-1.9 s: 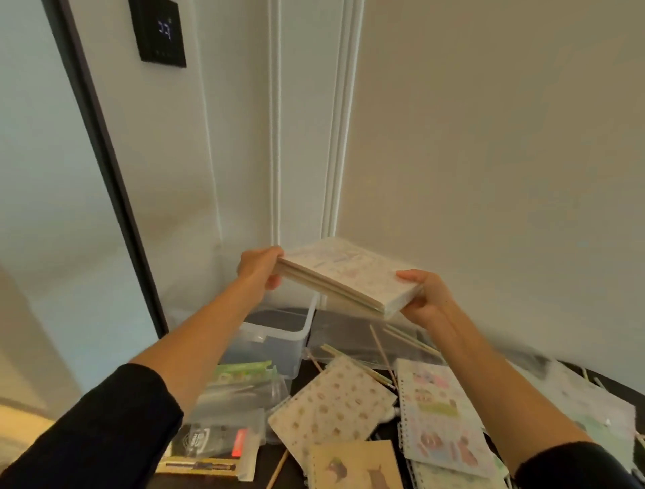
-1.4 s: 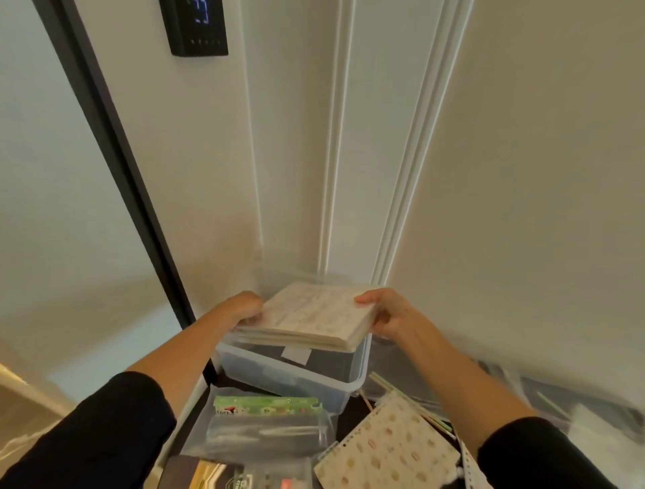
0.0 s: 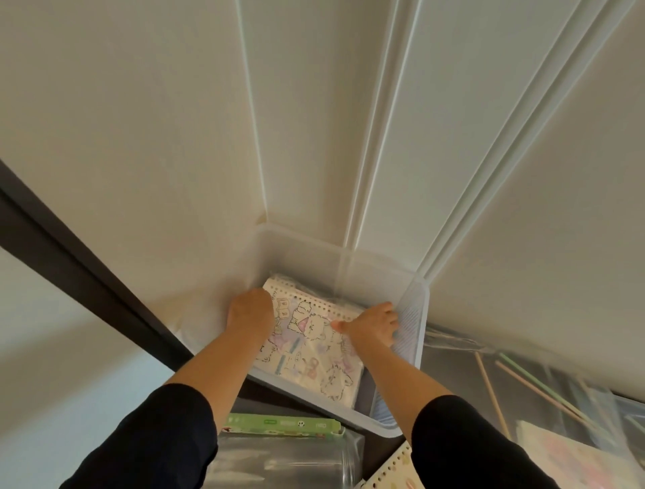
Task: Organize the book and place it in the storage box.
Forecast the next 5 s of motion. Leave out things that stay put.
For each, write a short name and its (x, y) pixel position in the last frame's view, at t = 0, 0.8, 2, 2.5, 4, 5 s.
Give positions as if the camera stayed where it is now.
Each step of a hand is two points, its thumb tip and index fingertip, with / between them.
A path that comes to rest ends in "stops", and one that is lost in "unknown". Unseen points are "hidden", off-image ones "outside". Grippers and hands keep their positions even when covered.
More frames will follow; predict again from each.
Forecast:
plastic-wrapped stack of pastel notebooks: (307, 341) (296, 324) stops
clear plastic notebook bag: (504, 388) (504, 388) (573, 415) outside outside outside
left hand: (258, 302)/(261, 302) (481, 273)/(477, 229) outside outside outside outside
right hand: (333, 324)/(389, 310) (598, 354)/(623, 371) outside outside outside outside

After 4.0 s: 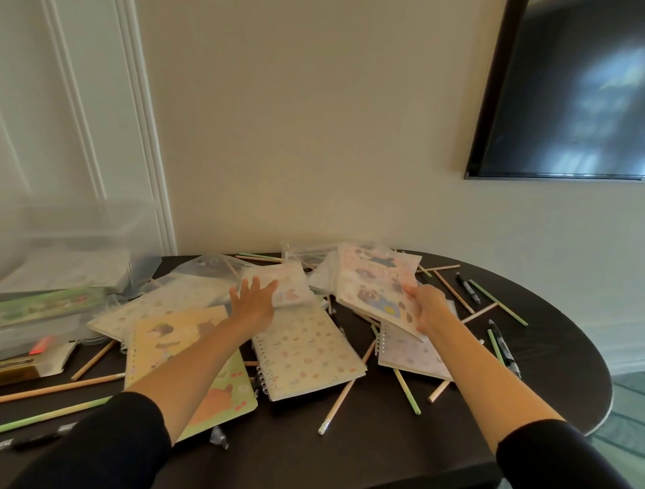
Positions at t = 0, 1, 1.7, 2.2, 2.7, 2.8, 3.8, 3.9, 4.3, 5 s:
clear plastic notebook bag: (217, 277) (174, 274) (202, 273) (210, 273) (220, 270) (220, 270) (195, 274) (196, 275) (178, 294) (200, 288)
pink Cutie Day spiral notebook: (378, 285) (282, 247) (337, 289) (310, 277) (266, 307) (266, 307) (187, 274) (185, 277) (170, 296) (205, 291)
green and yellow Dachshund notebook: (186, 368) (186, 368) (186, 368) (186, 368) (186, 368) (186, 368) (186, 368) (186, 368) (186, 368) (204, 352)
left hand: (259, 301)/(276, 274) (222, 229)/(222, 239) (256, 304)/(247, 298) (255, 286)/(252, 287) (268, 288)/(263, 291) (265, 296)/(262, 288) (240, 273)/(252, 275) (239, 278)/(252, 279) (164, 292)/(165, 298) (152, 316)/(155, 319)
right hand: (399, 292)/(398, 293) (345, 252)/(341, 244) (379, 286)/(373, 278) (365, 267)/(360, 260) (304, 311)/(295, 301) (303, 317)/(293, 308) (232, 298)/(235, 293) (234, 297)/(234, 294) (268, 304)/(265, 301) (206, 324)/(208, 341)

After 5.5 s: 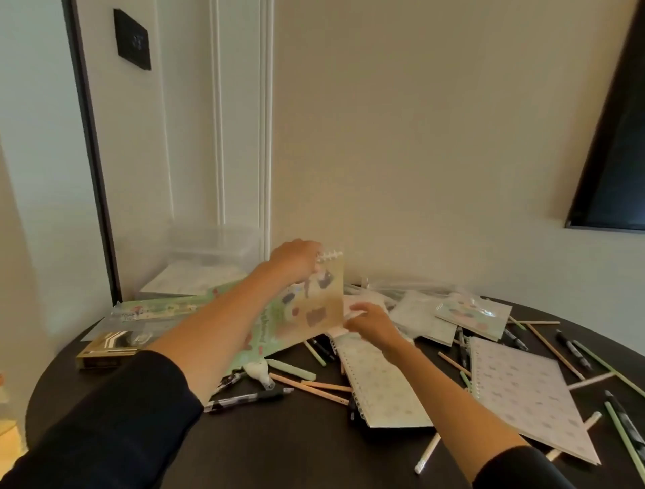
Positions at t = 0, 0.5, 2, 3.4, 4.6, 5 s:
clear plastic notebook bag: (363, 299) (363, 299) (338, 294) (311, 275) (307, 312) (307, 312)
green and yellow Dachshund notebook: (282, 311) (368, 281) (359, 307) (307, 283) (300, 303) (300, 303)
pastel cartoon animal spiral notebook: (366, 309) (366, 309) (366, 309) (366, 309) (360, 310) (375, 299)
empty clear plastic wrapper: (418, 292) (418, 292) (418, 292) (418, 292) (418, 292) (425, 271)
left hand: (314, 262)/(315, 258) (371, 243)/(377, 229) (339, 309)/(345, 301) (341, 275)/(343, 282) (351, 315)/(346, 300) (340, 316)/(342, 301)
right hand: (344, 326)/(347, 310) (401, 276)/(399, 272) (387, 316)/(380, 313) (316, 312)/(318, 312) (379, 319)/(383, 320) (404, 313)/(398, 305)

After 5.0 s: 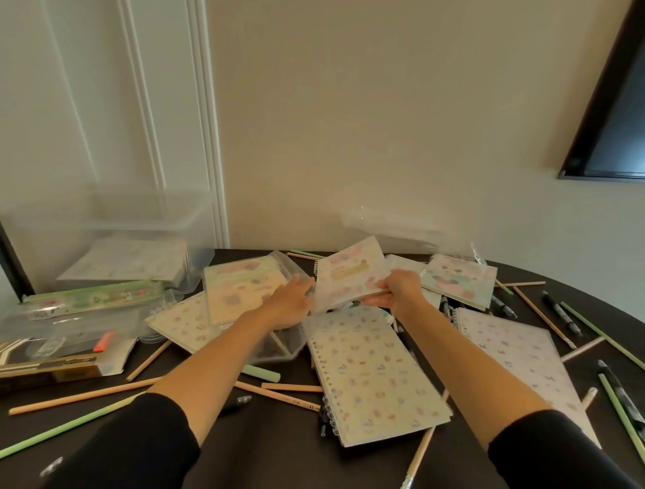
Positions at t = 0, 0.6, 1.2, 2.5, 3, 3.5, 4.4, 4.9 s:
clear plastic notebook bag: (258, 302) (258, 302) (258, 302) (253, 298) (250, 295) (253, 287) (262, 302) (263, 297)
pastel cartoon animal spiral notebook: (351, 273) (394, 253) (352, 243) (335, 287) (334, 293) (292, 304) (267, 293) (253, 272)
empty clear plastic wrapper: (408, 237) (396, 262) stops
left hand: (309, 298)/(311, 279) (362, 241)/(372, 267) (285, 207)/(290, 216) (249, 285)/(255, 273) (244, 298)/(249, 284) (220, 295)/(224, 301) (258, 302)/(267, 267) (289, 263)/(295, 258)
right hand: (384, 290)/(378, 280) (431, 299)/(426, 285) (424, 257)/(420, 249) (395, 290)/(388, 277) (399, 301)/(391, 283) (319, 320)/(318, 310) (298, 313)/(293, 305) unknown

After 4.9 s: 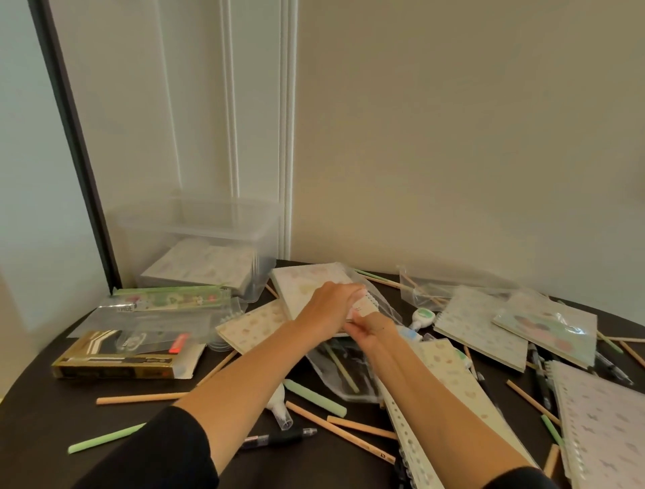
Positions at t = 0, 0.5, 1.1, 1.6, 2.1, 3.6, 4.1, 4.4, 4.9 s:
mint and pink cartoon notebook: (547, 325) (547, 325) (547, 325) (547, 325) (560, 313) (529, 318) (522, 314) (464, 342) (418, 337)
empty clear plastic wrapper: (469, 292) (469, 292) (469, 292) (469, 292) (469, 292) (476, 257) (536, 323) stops
left hand: (361, 287)/(365, 281) (350, 302)/(355, 299) (421, 290)/(429, 300) (509, 325)/(501, 326) (514, 323)/(499, 312) (422, 265)/(427, 271) (401, 303)/(397, 292) (344, 340)/(348, 302) (317, 318)/(343, 285)

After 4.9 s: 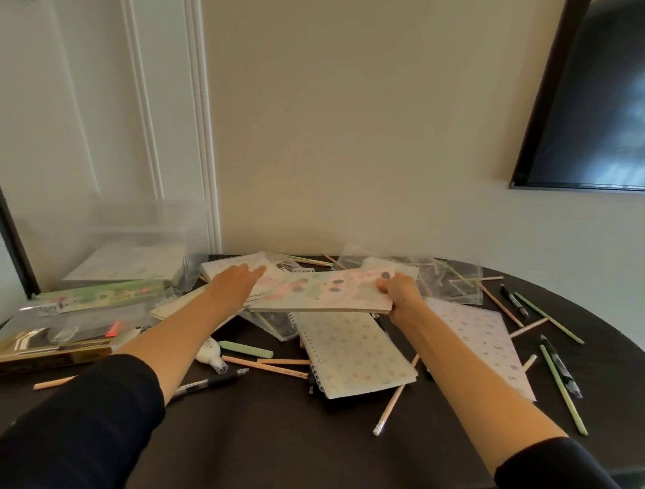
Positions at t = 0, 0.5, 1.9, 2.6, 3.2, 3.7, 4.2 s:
mint and pink cartoon notebook: (324, 289) (313, 293) (250, 264) (249, 268) (249, 269) (251, 271) (257, 273)
left hand: (243, 287)/(264, 259) (238, 285)/(252, 275) (275, 263)/(276, 260) (274, 291)/(281, 281) (214, 312)/(242, 296) (230, 295)/(232, 299) (219, 272)/(219, 291)
right hand: (378, 287)/(380, 279) (366, 292)/(369, 286) (280, 261)/(304, 271) (318, 283)/(309, 281) (315, 301)/(289, 278) (313, 282)/(309, 290) (315, 277)/(312, 269)

